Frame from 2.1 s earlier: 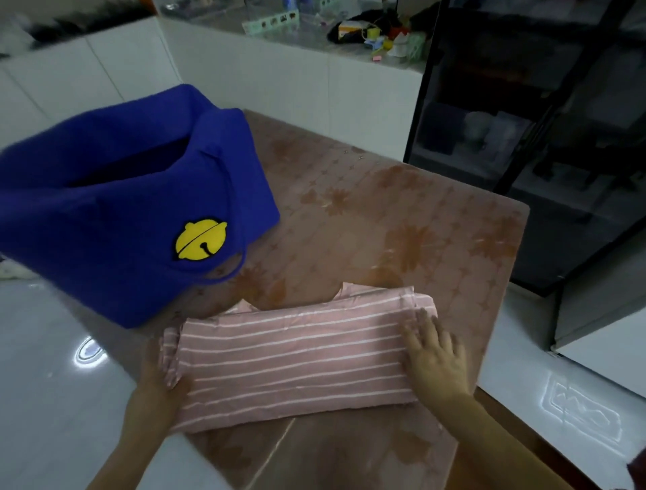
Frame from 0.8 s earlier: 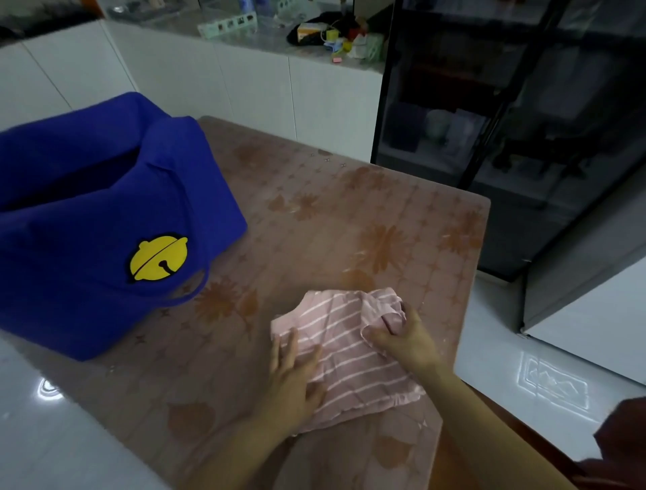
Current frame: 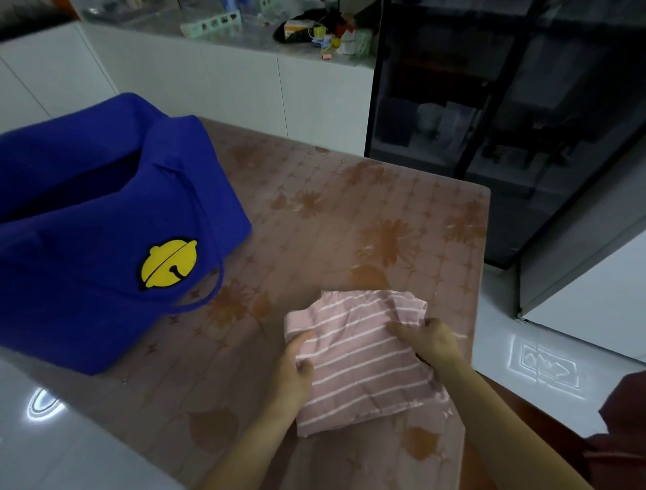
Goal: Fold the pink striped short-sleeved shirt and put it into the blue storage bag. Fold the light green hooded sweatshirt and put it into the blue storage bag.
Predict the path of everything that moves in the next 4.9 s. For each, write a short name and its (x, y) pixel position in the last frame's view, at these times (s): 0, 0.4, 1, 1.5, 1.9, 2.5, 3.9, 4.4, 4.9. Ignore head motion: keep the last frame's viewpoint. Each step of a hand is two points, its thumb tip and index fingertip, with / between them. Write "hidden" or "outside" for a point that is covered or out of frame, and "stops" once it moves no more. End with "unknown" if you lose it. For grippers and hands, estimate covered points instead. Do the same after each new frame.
pink striped shirt: (361, 359) (322, 394) (186, 303) (18, 130) (94, 245) (70, 255) hidden hidden hidden
left hand: (303, 363)/(316, 333) (269, 395)/(268, 349) (132, 314)/(107, 260) outside/(11, 121) (61, 285)/(72, 276) (52, 259)/(54, 273) outside outside outside
right hand: (389, 324)/(417, 324) (359, 371)/(388, 317) (259, 274)/(234, 254) (31, 96)/(15, 91) (137, 231)/(114, 228) (102, 237)/(95, 240) outside outside outside

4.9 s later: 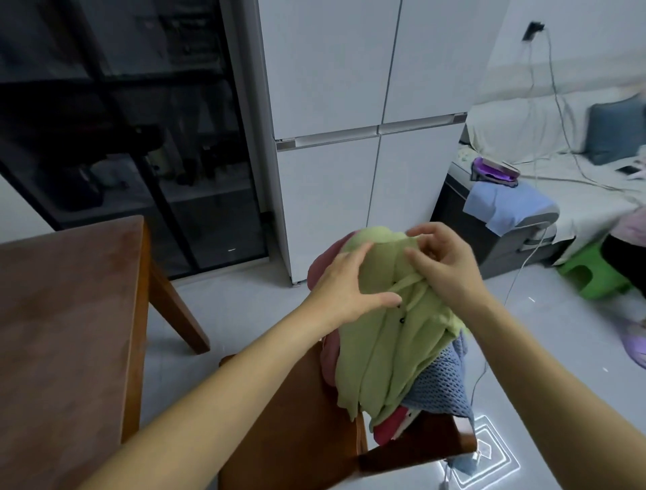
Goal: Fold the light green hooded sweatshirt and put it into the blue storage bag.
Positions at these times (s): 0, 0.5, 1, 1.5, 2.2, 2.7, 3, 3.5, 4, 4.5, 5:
light green hooded sweatshirt: (392, 323) (313, 339) (206, 331) (130, 375) (56, 410) outside outside hidden outside outside outside
left hand: (401, 295)/(372, 236) (327, 287)/(314, 267) (208, 309)/(186, 270) (73, 346)/(46, 324) outside unknown
right hand: (407, 250)/(408, 237) (300, 266)/(294, 243) (242, 261)/(234, 260) (207, 221)/(189, 213) (202, 220)/(178, 229) (48, 6)/outside (26, 114)/outside outside outside outside outside

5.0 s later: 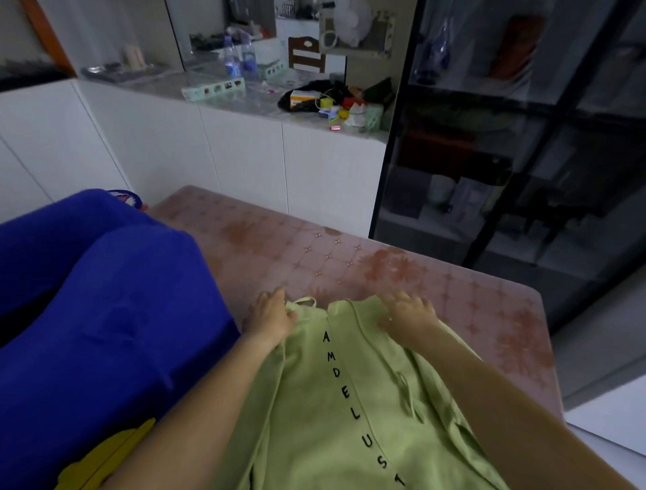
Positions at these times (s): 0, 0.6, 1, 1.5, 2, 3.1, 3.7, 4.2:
light green hooded sweatshirt: (358, 414) (374, 447) (374, 487) (383, 438) (361, 420) (360, 410) outside outside
left hand: (294, 308)/(281, 285) (303, 421)/(310, 405) (299, 371)/(278, 365) (273, 289)/(284, 277) (284, 305)/(263, 301) (330, 364)/(301, 318) outside outside
right hand: (382, 313)/(380, 285) (415, 422)/(401, 394) (396, 343)/(410, 345) (430, 263)/(431, 255) (402, 310)/(422, 303) (389, 374)/(391, 349) outside outside

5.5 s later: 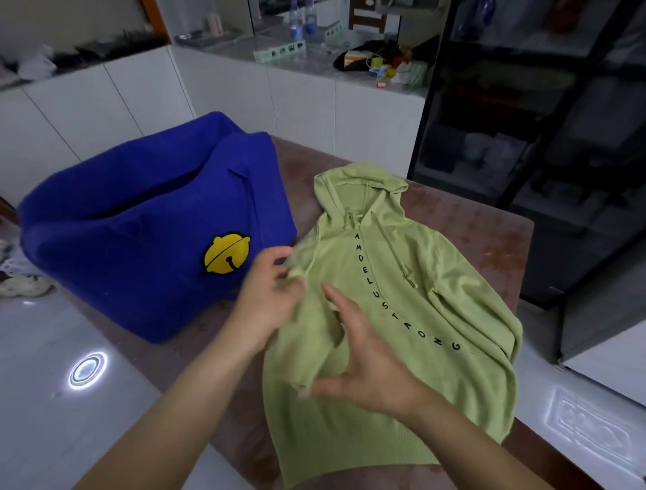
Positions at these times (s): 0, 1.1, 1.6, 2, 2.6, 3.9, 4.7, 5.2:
light green hooded sweatshirt: (389, 328) (377, 284) (374, 288) (380, 298) (378, 303) (399, 299) (402, 297) (401, 291)
left hand: (303, 275)/(297, 248) (334, 255)/(321, 260) (287, 222)/(280, 211) (313, 276)/(305, 248) (321, 298)/(307, 269) (557, 311)/(521, 273) (426, 216)/(431, 212) (477, 203)/(489, 195)
right hand: (295, 400)/(315, 286) (484, 272)/(470, 290) (477, 254)/(475, 252) (457, 272)/(454, 269) (503, 309)/(518, 299) (586, 238)/(582, 242) (480, 273)/(483, 261) (485, 282)/(473, 255)

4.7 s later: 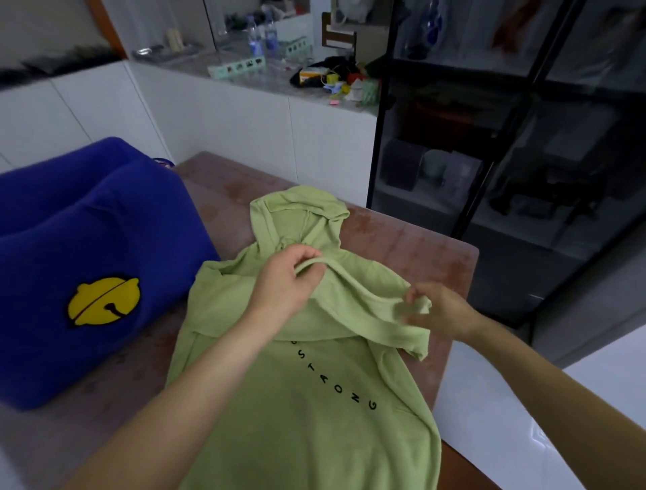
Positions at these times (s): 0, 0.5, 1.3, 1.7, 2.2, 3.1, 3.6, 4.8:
light green hooded sweatshirt: (308, 354) (309, 346) (305, 345) (307, 349) (305, 383) (294, 392) (307, 335) (303, 376)
left hand: (324, 263)/(328, 259) (367, 254)/(373, 247) (246, 265)/(241, 263) (219, 330)/(200, 307) (176, 458)/(161, 460) (221, 337)/(209, 309) (248, 210)/(243, 218) (279, 391)/(286, 360)
right hand: (401, 320)/(404, 306) (416, 324)/(408, 291) (408, 261)/(429, 260) (399, 336)/(410, 315) (426, 440)/(437, 455) (399, 317)/(413, 323) (347, 218)/(354, 227) (318, 384)/(317, 354)

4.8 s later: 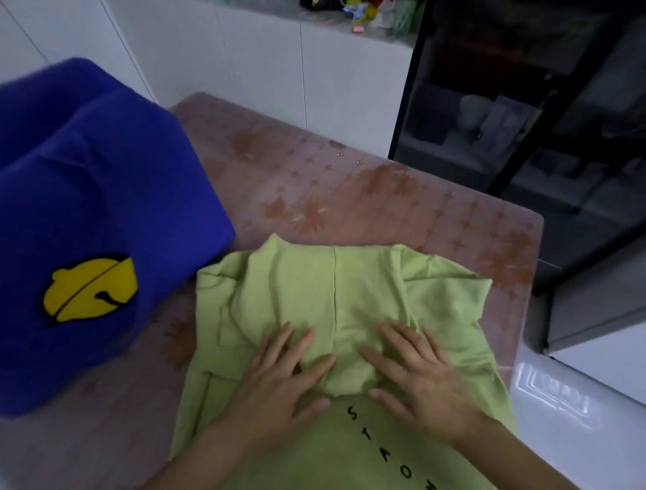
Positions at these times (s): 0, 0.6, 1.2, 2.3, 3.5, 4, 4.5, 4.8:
light green hooded sweatshirt: (343, 369) (335, 429) (339, 449) outside (343, 337) (344, 347) (303, 482) (315, 477)
left hand: (323, 394)/(326, 354) (221, 463)/(198, 408) outside outside (237, 288)/(217, 261) (218, 338)/(200, 331) outside/(119, 432) outside/(135, 434)
right hand: (372, 387)/(365, 347) (462, 430)/(511, 405) outside outside (436, 284)/(466, 266) (458, 335)/(481, 319) (450, 464)/(482, 417) outside

